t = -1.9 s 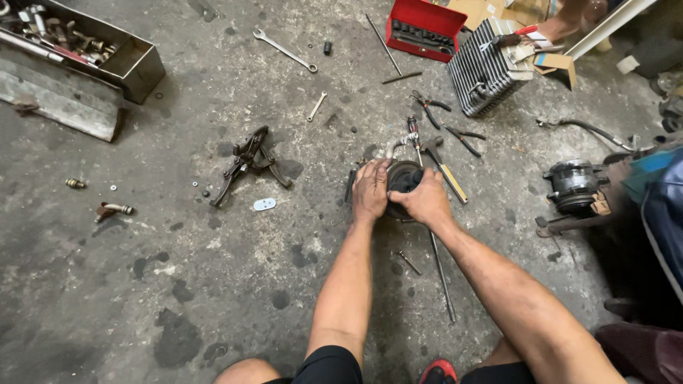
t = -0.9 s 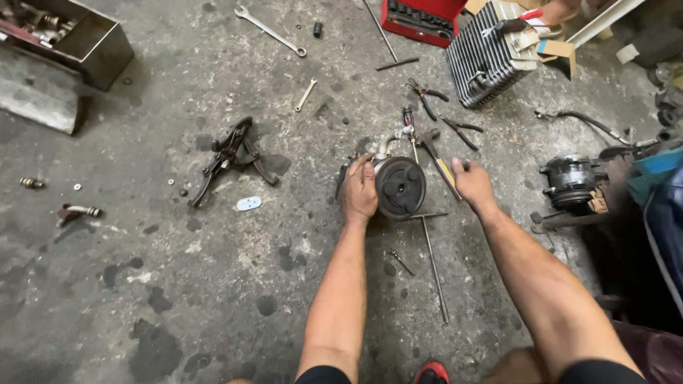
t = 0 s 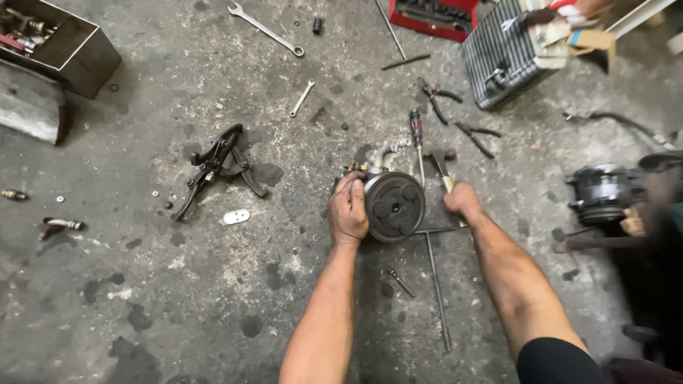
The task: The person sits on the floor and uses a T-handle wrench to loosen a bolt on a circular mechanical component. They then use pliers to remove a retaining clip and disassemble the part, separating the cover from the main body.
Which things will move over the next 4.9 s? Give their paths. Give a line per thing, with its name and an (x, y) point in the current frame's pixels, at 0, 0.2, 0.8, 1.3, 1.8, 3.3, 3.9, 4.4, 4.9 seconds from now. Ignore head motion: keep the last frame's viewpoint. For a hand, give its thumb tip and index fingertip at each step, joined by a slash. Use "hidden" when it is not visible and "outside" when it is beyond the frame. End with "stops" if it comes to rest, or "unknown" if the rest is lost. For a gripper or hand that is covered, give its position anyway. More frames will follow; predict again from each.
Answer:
claw hammer with yellow handle: (447, 183) (467, 181) (447, 240) (437, 234) (439, 233) (442, 277) stops
right hand: (445, 190)/(456, 187) (471, 179)/(469, 205) (456, 256)/(450, 269) (451, 250)/(450, 263) (451, 249)/(450, 264) (430, 257)/(454, 219) (406, 240)/(406, 184) (404, 242)/(405, 187) (405, 246)/(367, 204)

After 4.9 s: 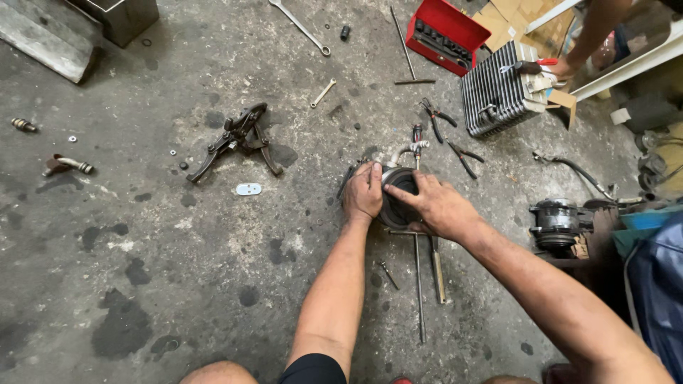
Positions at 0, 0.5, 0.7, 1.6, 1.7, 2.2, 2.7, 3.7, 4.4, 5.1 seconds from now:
round dark clutch cover plate: (403, 196) (403, 196) (404, 197) (404, 197) (404, 195) (467, 222) (466, 272) (427, 247) (421, 248) (421, 248)
compressor body with round pulley: (391, 194) (391, 195) (391, 196) (391, 196) (391, 195) (399, 197) (397, 199) (400, 205) (396, 193) (395, 192)
left hand: (377, 165)/(378, 166) (379, 166)/(380, 168) (379, 166)/(380, 168) (380, 165)/(381, 168) (379, 167)/(381, 170) (377, 164)/(379, 166) (372, 166)/(374, 166) (406, 172)/(392, 168) (393, 164)/(380, 166) (394, 165)/(380, 164)
right hand: (412, 230)/(385, 186) (413, 230)/(389, 192) (410, 228)/(388, 190) (412, 229)/(389, 189) (418, 232)/(395, 190) (462, 255)/(473, 196) (510, 275)/(471, 263) (424, 248)/(442, 233) (439, 148)/(456, 135) (425, 152)/(441, 137)

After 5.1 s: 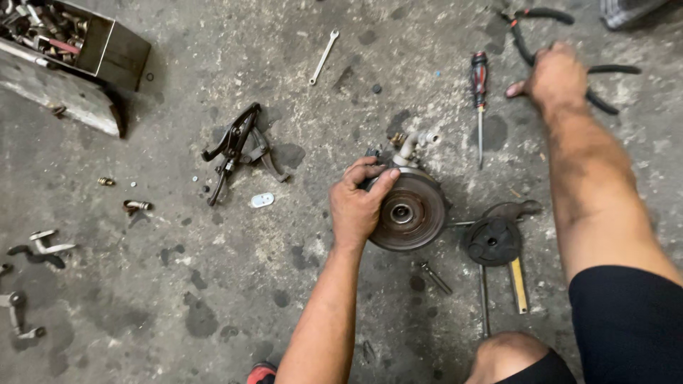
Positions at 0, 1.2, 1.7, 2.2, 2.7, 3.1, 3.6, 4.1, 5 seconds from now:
compressor body with round pulley: (401, 210) (404, 217) (405, 216) (412, 213) (416, 213) stops
snap ring pliers with black and red handles: (525, 25) (544, 177) (502, 286) (457, 249) (450, 241) (444, 242) (441, 245) (443, 242) (439, 251)
left hand: (395, 174)/(382, 171) (400, 177)/(386, 177) (402, 179)/(389, 173) (406, 173)/(392, 170) (408, 174)/(397, 172) stops
right hand: (507, 96)/(540, 61) (539, 158)/(539, 165) (502, 285)/(485, 268) (457, 276)/(467, 251) (455, 274)/(457, 244) (451, 272)/(453, 244) (452, 275)/(449, 249) (449, 271)/(449, 247) (444, 282)/(451, 252)

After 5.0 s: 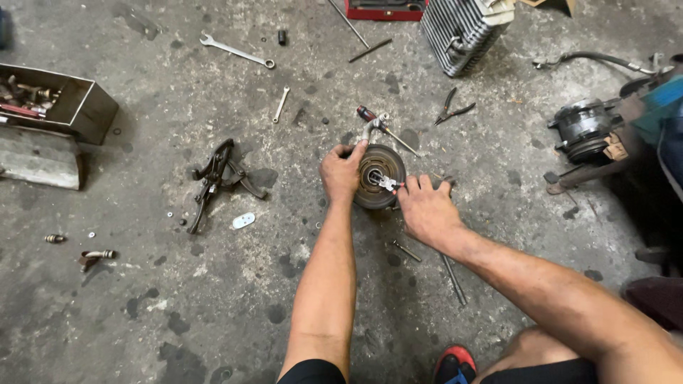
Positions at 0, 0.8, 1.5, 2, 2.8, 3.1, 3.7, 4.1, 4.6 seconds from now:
right hand: (410, 209)/(407, 188) (416, 217)/(409, 189) (413, 215)/(407, 186) (408, 209)/(407, 190) (406, 219)/(403, 195) (404, 224)/(405, 198) (401, 223)/(402, 200) (407, 222)/(406, 195) (400, 225)/(402, 201)

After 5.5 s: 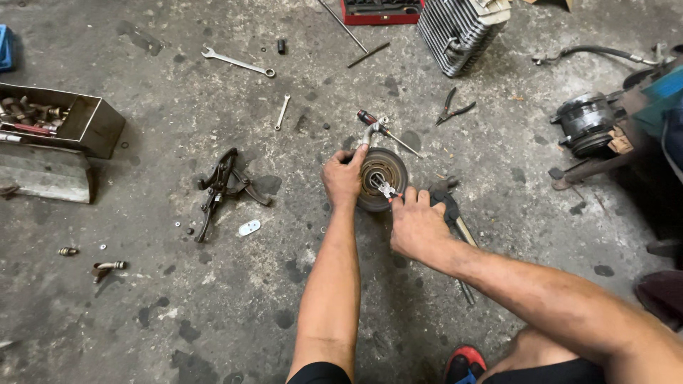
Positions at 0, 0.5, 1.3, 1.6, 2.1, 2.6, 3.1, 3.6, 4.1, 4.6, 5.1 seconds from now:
compressor body with round pulley: (378, 179) (376, 179) (374, 181) (372, 180) (372, 180) (371, 181) (372, 181) (372, 169) (390, 166) (373, 179) (373, 177)
snap ring pliers with black and red handles: (396, 197) (396, 194) (403, 183) (422, 186) (406, 252) (429, 239) (401, 166) (406, 160) (423, 155) (406, 165) (406, 162)
small thin metal washer: (321, 227) (321, 227) (321, 227) (321, 227) (321, 227) (321, 227) (321, 227) (321, 227) (316, 222) (311, 217) (301, 204)
left hand: (364, 148)/(354, 156) (361, 147)/(354, 155) (359, 151)/(351, 159) (357, 151)/(348, 160) (358, 148)/(347, 157) (354, 149)/(347, 159) (358, 145)/(345, 139) unknown
right hand: (399, 228)/(402, 205) (401, 233)/(406, 202) (407, 200)/(410, 180) (436, 203)/(434, 187) (422, 277)/(409, 246) (453, 250)/(422, 231) (381, 188)/(398, 171) (390, 174)/(411, 160) (401, 171)/(416, 160) (388, 183)/(405, 172) (387, 182)/(406, 167)

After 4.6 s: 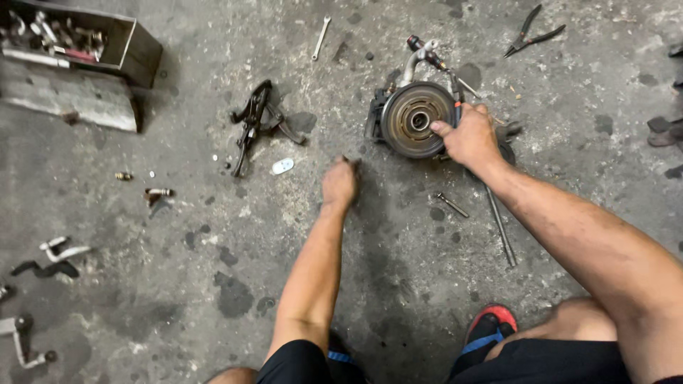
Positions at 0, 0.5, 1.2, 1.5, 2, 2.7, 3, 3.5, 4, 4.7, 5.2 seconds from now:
snap ring pliers with black and red handles: (459, 105) (459, 101) (456, 102) (456, 102) (452, 102) (456, 105) (456, 103) (457, 103) (470, 124) (456, 126) (453, 127)
small thin metal washer: (346, 160) (332, 146) hidden hidden hidden hidden hidden hidden hidden hidden hidden
left hand: (357, 171)/(358, 163) (340, 145)/(336, 146) (423, 124)/(422, 116) (420, 125)/(421, 119) (421, 123)/(415, 115) (416, 123)/(408, 117) (424, 133)/(419, 119) (423, 131)/(417, 121) (429, 143)/(408, 104) stops
right hand: (435, 126)/(457, 113) (432, 125)/(459, 107) (431, 127)/(457, 111) (430, 130)/(456, 112) (429, 128)/(455, 112) (430, 129)/(459, 112) (432, 128)/(458, 112) (429, 130)/(458, 111) (475, 154)/(473, 129) (464, 151)/(463, 122) (461, 145)/(464, 129)

